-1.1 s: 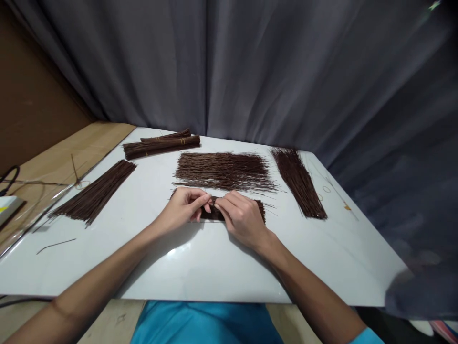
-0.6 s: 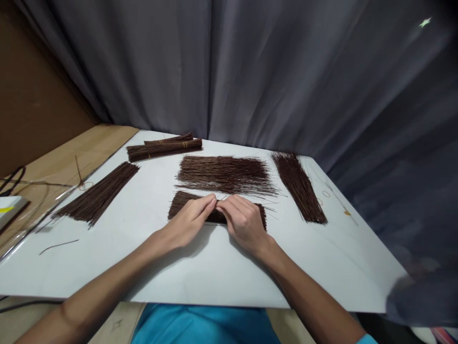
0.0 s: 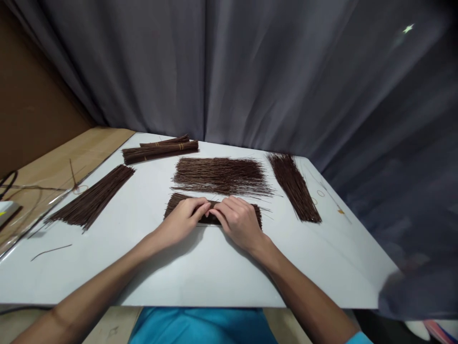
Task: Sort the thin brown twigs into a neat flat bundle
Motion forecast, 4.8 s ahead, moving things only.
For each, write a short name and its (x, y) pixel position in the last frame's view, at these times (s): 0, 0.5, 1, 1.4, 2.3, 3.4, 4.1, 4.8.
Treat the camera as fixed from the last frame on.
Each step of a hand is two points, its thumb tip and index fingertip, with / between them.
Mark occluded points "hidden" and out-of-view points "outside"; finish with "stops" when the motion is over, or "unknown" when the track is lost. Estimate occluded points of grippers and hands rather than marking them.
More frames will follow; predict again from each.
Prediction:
left hand: (212, 203)/(206, 216) (214, 212)/(202, 225) (214, 212)/(202, 225) (214, 209)/(203, 224) (212, 201)/(209, 215) (214, 203)/(210, 211) (214, 203)/(212, 206) (214, 203)/(212, 205)
right hand: (213, 209)/(217, 213) (216, 216)/(223, 220) (215, 218)/(223, 221) (215, 216)/(224, 219) (221, 206)/(223, 210) (220, 206)/(223, 208) (224, 203)/(226, 206) (225, 203)/(223, 204)

